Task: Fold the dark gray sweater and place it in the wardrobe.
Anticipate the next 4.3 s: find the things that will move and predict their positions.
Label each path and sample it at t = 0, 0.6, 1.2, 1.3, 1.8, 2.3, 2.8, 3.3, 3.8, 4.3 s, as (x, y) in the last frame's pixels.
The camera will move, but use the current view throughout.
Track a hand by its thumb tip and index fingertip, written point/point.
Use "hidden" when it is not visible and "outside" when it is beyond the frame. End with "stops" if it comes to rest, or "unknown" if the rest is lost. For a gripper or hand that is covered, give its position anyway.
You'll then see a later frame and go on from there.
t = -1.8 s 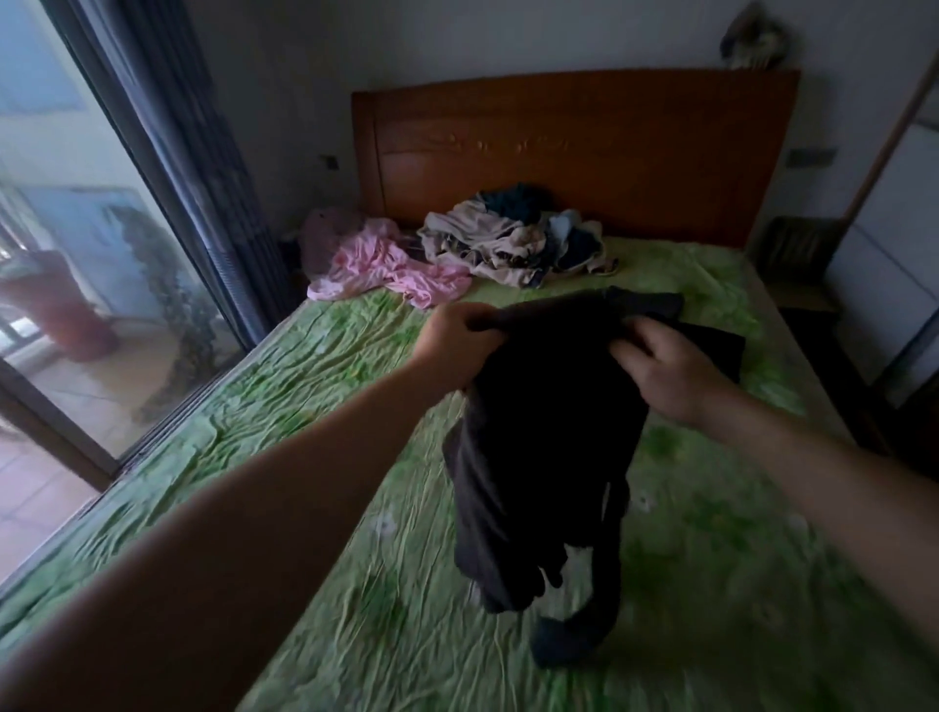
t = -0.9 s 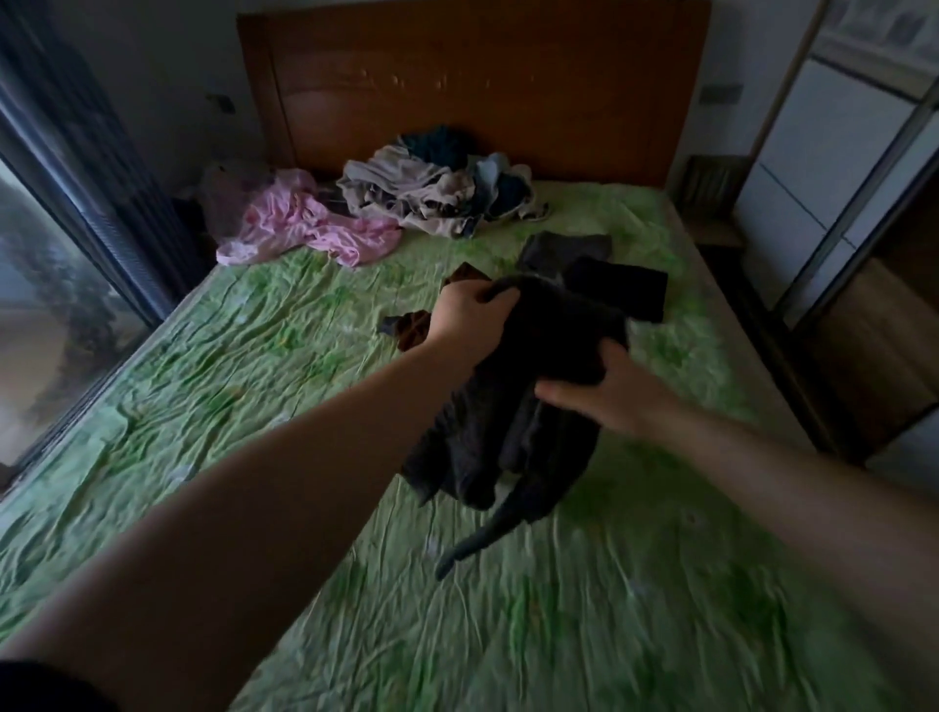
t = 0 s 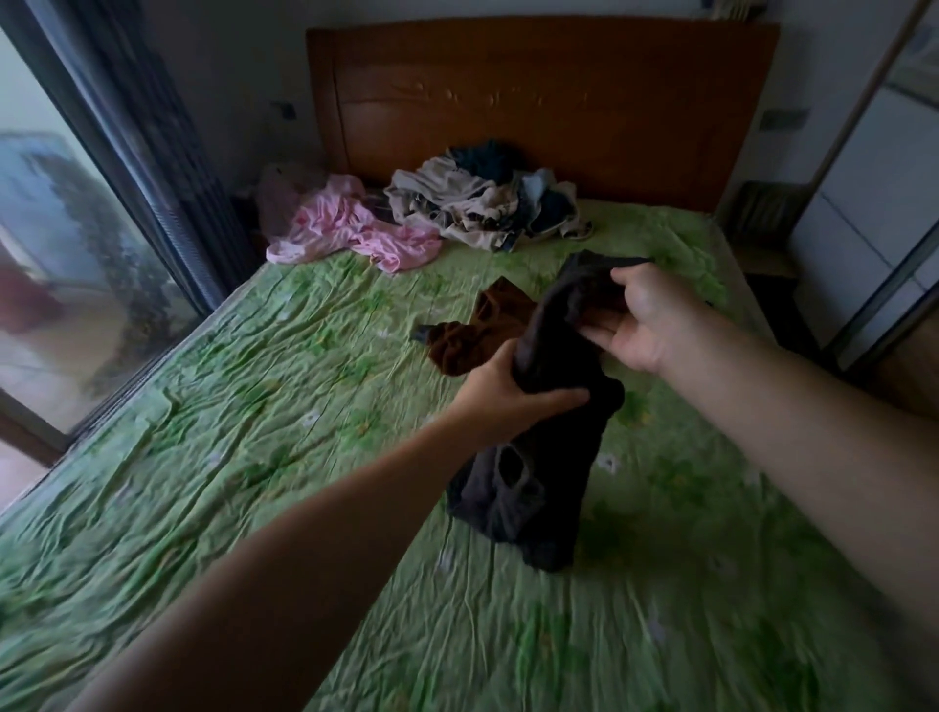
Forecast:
dark gray knit sweater: (546, 433) (503, 486) (509, 502) (516, 511) outside outside (538, 652) outside (545, 575) (523, 532)
left hand: (575, 388)/(544, 355) (520, 382)/(536, 367) (449, 455)/(451, 435) (431, 428)/(437, 416) (399, 530)/(446, 471) (437, 563)/(444, 512) (405, 398)/(372, 376) (278, 298)/(253, 253) (453, 291)/(363, 274) (463, 416)/(467, 379)
right hand: (607, 278)/(589, 278) (524, 449)/(539, 360) (585, 405)/(563, 396) (617, 400)/(590, 391) outside outside (767, 375)/(761, 390) unknown

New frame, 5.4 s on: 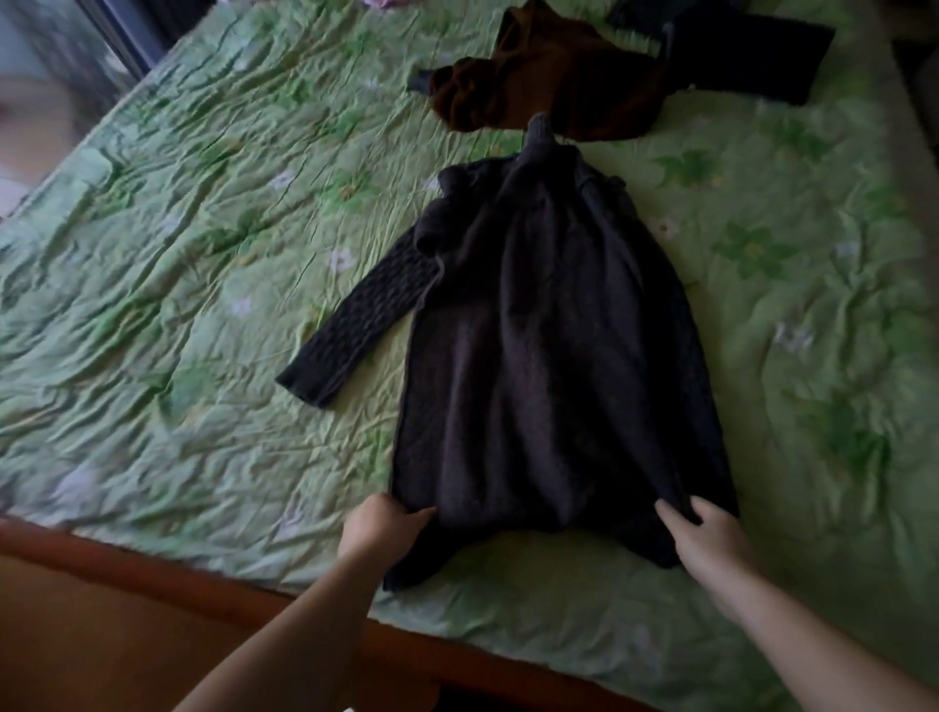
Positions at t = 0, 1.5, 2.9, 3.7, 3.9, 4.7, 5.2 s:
dark gray knit sweater: (543, 360) (536, 382) (519, 398) (533, 396) (532, 381) (555, 332) (569, 328)
left hand: (435, 507)/(405, 531) (498, 466)/(484, 439) (563, 527)/(549, 501) (570, 458)/(545, 449) (548, 387)/(535, 375) (580, 307)/(556, 281) (567, 328)/(543, 296)
right hand: (660, 504)/(675, 506) (699, 504)/(724, 496) (646, 538)/(684, 509) (689, 457)/(712, 446) (643, 364)/(648, 360) (719, 261)/(719, 264) (615, 324)/(623, 274)

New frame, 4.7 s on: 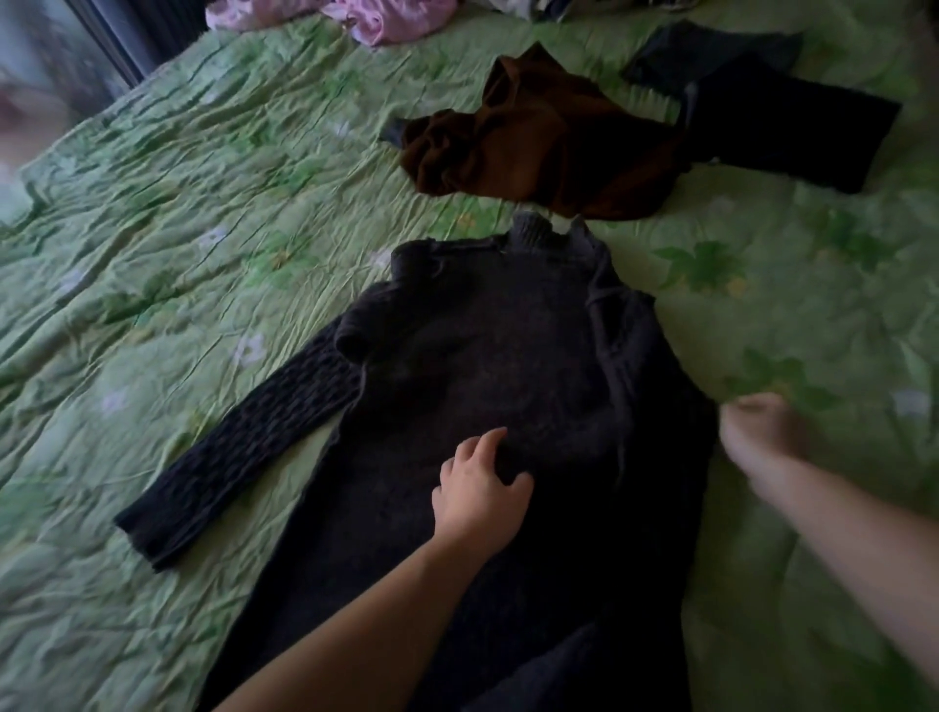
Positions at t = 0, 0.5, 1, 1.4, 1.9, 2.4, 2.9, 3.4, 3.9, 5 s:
dark gray knit sweater: (506, 470) (509, 494) (486, 485) (411, 444) (330, 460) (443, 528) (478, 527) (469, 549) (447, 654) (475, 552)
left hand: (526, 467)/(503, 417) (501, 501)/(478, 443) (231, 438)/(232, 404) (106, 394)/(120, 381) (156, 409)/(156, 374) (316, 496)/(314, 468) (305, 531)/(304, 499) (303, 550)/(296, 504) outside/(215, 706) (354, 452)/(354, 421)
right hand: (729, 413)/(730, 413) (573, 494)/(593, 419) (365, 449)/(381, 379) (184, 391)/(246, 395) (205, 353)/(180, 361) (473, 526)/(469, 540) (468, 692)/(478, 687) outside outside (576, 493)/(582, 505)

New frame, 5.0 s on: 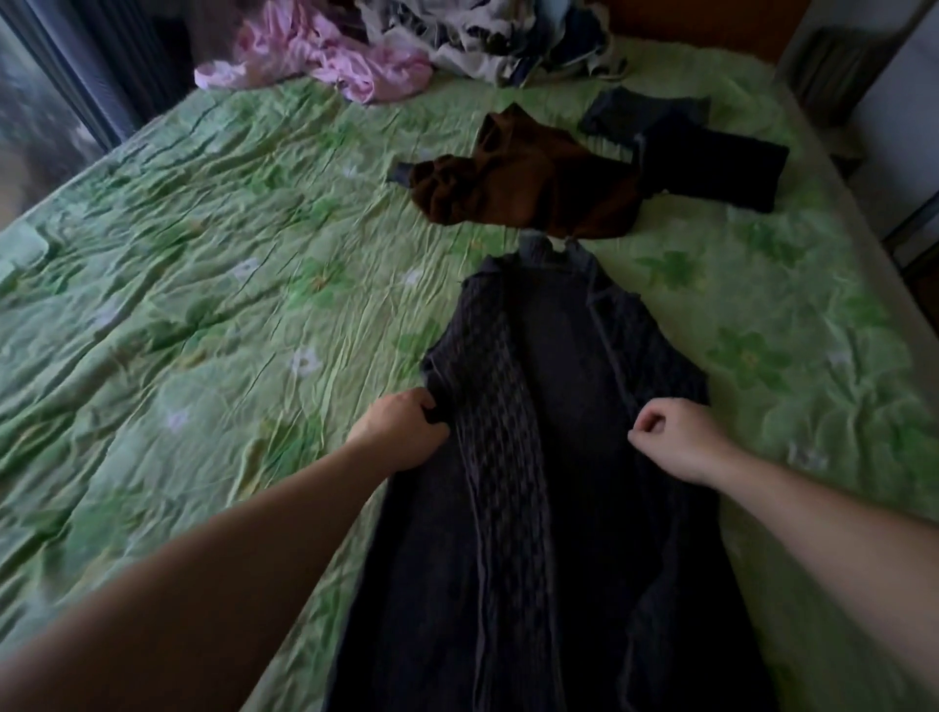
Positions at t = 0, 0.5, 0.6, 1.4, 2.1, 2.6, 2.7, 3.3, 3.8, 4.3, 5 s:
dark gray knit sweater: (558, 492) (562, 425) (561, 418) (567, 410) (567, 552) (564, 571) (564, 568) (561, 563) (562, 579) (560, 612) (567, 641)
left hand: (444, 424)/(432, 404) (477, 336)/(464, 312) (481, 327)/(465, 300) (496, 300)/(487, 290) (467, 506)/(459, 471) (478, 496)/(506, 478) (467, 517)/(500, 510) (477, 474)/(460, 475) (508, 513)/(488, 531) (502, 619)/(473, 622) outside
right hand: (629, 434)/(637, 441) (630, 326)/(628, 330) (621, 318)/(624, 313) (638, 301)/(633, 290) (656, 512)/(654, 490) (649, 503)/(627, 489) (652, 535)/(637, 537) (642, 485)/(653, 481) (658, 530)/(688, 522) (624, 678)/(635, 603) outside

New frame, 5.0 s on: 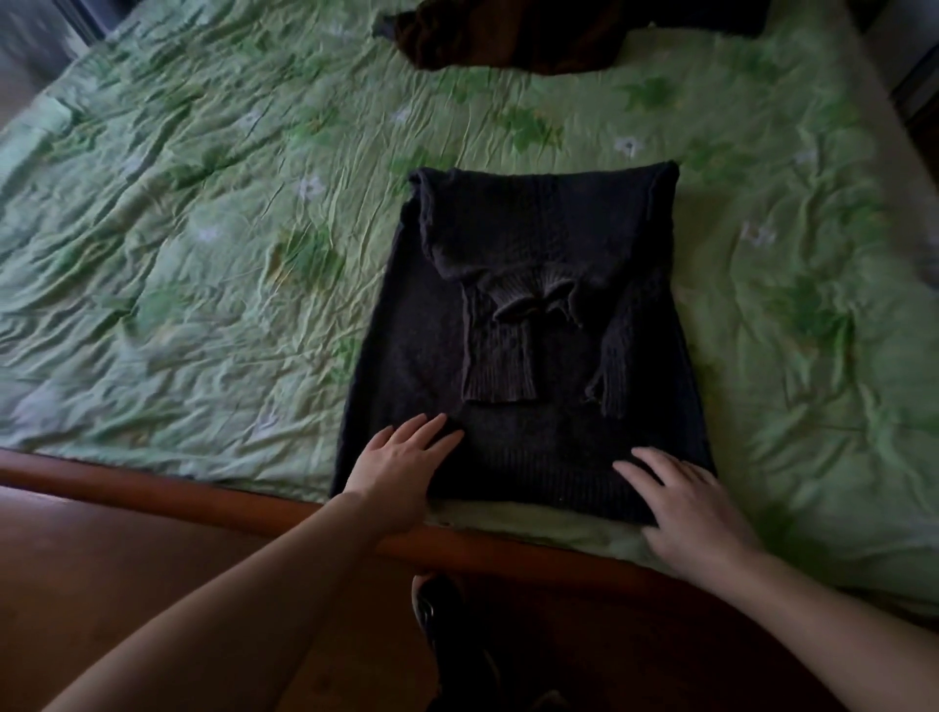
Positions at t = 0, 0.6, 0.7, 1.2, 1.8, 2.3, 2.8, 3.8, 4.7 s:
dark gray knit sweater: (531, 341) (534, 287) (535, 279) (533, 260) (532, 262) (530, 261) (532, 263) (541, 213) (549, 192)
left hand: (432, 489)/(461, 418) (368, 327)/(379, 320) (374, 300)/(381, 299) (403, 231)/(394, 222) (499, 298)/(494, 258) (566, 327)/(581, 285) (571, 357)/(592, 298) (434, 234)/(439, 224) (528, 183)/(516, 154)
right hand: (637, 515)/(613, 452) (698, 326)/(691, 332) (694, 304)/(689, 314) (660, 246)/(671, 247) (565, 302)/(577, 271) (635, 336)/(679, 308) (653, 354)/(715, 328) (657, 244)/(640, 234) (567, 171)/(571, 158)

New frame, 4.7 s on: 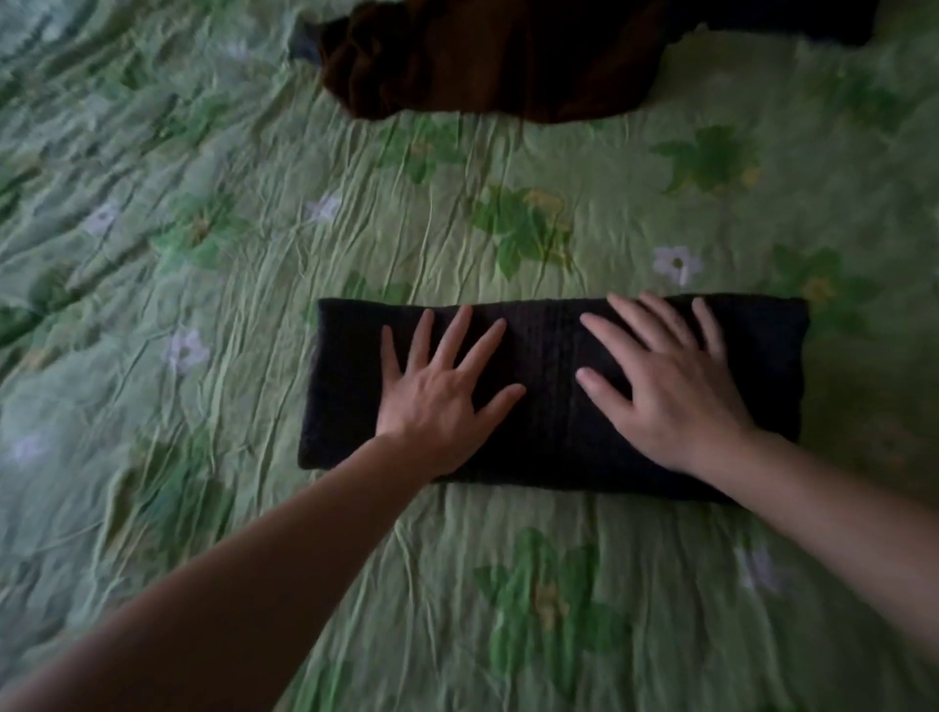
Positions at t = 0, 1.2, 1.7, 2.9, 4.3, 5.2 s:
dark gray knit sweater: (555, 393) (543, 410) (654, 392) (699, 410) hidden hidden
left hand: (520, 385)/(500, 315) (382, 418)/(374, 419) (590, 373)/(567, 301) (641, 391)/(602, 386) unknown
right hand: (585, 369)/(590, 320) (441, 508)/(450, 390) (543, 446)/(565, 392) (796, 456)/(724, 440) unknown

